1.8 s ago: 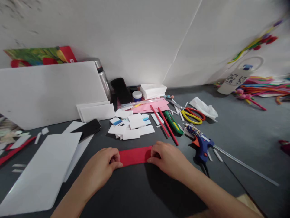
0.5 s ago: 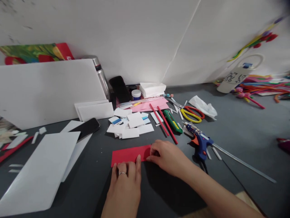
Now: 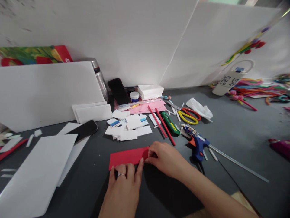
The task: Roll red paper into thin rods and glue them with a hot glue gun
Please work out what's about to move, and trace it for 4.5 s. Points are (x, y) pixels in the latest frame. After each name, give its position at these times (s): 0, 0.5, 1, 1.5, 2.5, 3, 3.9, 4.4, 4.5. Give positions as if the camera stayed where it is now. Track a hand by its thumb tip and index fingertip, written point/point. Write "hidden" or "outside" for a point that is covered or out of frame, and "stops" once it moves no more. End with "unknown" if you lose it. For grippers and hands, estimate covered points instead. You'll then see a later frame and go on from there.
right hand: (147, 159)/(152, 161) (147, 159)/(151, 159) (148, 159)/(151, 159) (149, 159)/(152, 159) (164, 154)/(164, 156) (155, 185)/(148, 165) (150, 168)/(147, 167) (151, 166)/(148, 163) (151, 165)/(148, 163)

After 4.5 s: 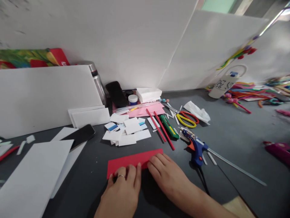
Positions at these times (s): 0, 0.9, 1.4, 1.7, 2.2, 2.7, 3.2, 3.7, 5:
left hand: (125, 182)/(137, 168) (116, 179)/(123, 176) (113, 175)/(121, 175) (117, 167)/(120, 173) (110, 174)/(136, 169) (110, 174)/(136, 169) (120, 177)/(134, 165) (123, 178)/(133, 165) (129, 182)/(141, 164)
right hand: (150, 171)/(147, 168) (152, 166)/(148, 168) (151, 161)/(149, 166) (151, 160)/(150, 165) (150, 159)/(150, 164) (149, 160)/(150, 163) (152, 157)/(151, 162) stops

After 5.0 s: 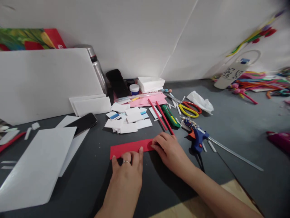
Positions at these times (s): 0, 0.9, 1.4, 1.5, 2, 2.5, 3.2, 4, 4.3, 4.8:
left hand: (131, 166)/(143, 150) (131, 164)/(146, 150) (131, 164)/(146, 149) (131, 164)/(147, 149) (132, 163)/(146, 149) (128, 162)/(137, 151) (118, 159)/(124, 159) (118, 149)/(123, 155) (117, 149)/(121, 155) (114, 154)/(125, 156)
right hand: (155, 143)/(153, 147) (169, 161)/(154, 151) (167, 169)/(152, 154) (167, 168)/(153, 154) (160, 160)/(152, 152) (156, 157)/(150, 152) (155, 151)/(150, 151) (152, 144)/(153, 147) stops

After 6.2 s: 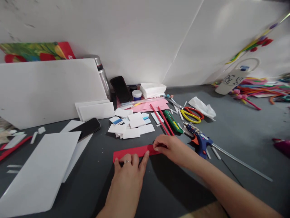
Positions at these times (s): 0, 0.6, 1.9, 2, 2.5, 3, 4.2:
left hand: (132, 168)/(147, 153) (131, 169)/(147, 153) (121, 163)/(127, 165) (122, 164)/(128, 167) (122, 158)/(127, 165) (121, 157)/(131, 162) (121, 165)/(130, 163)
right hand: (158, 148)/(157, 151) (163, 174)/(148, 157) (158, 160)/(155, 157) (160, 162)/(155, 159) (164, 154)/(159, 159) (160, 151)/(158, 156) (160, 158)/(157, 158)

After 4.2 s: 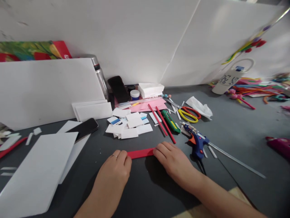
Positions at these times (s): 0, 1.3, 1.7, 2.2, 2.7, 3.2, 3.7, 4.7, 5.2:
left hand: (119, 165)/(127, 163) (130, 167)/(138, 156) (133, 169)/(143, 155) (132, 168)/(142, 154) (130, 166)/(134, 161) (128, 166)/(135, 160) (121, 166)/(131, 161) (130, 161)/(141, 154) (133, 163)/(140, 155)
right hand: (158, 158)/(154, 157) (157, 149)/(156, 153) (157, 164)/(146, 152) (165, 167)/(154, 154) (162, 163)/(157, 160) (164, 156)/(159, 160) (166, 155)/(157, 158) (161, 149)/(159, 154) (149, 172)/(143, 156)

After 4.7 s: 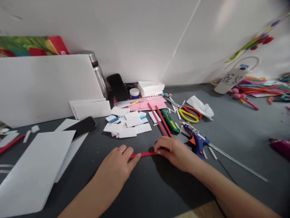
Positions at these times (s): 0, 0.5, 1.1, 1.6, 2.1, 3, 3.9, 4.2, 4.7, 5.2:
red paper strip: (141, 155) (139, 154) (140, 154) (140, 154) (140, 152) (137, 155) (131, 149) (133, 146) stops
left hand: (128, 160)/(139, 154) (130, 162)/(138, 154) (131, 166)/(139, 152) (133, 165)/(139, 153) (123, 159)/(134, 156) (126, 156)/(131, 161) (119, 133)/(123, 134) (128, 139)/(130, 138) (114, 135)/(119, 135) (122, 137)/(125, 136)
right hand: (160, 148)/(157, 154) (146, 172)/(141, 155) (158, 168)/(150, 154) (149, 160)/(146, 157) (153, 153)/(149, 156) (150, 158)/(141, 148) (133, 153)/(142, 166) (136, 150)/(137, 164) (137, 152)/(132, 155) (139, 150)/(133, 154)

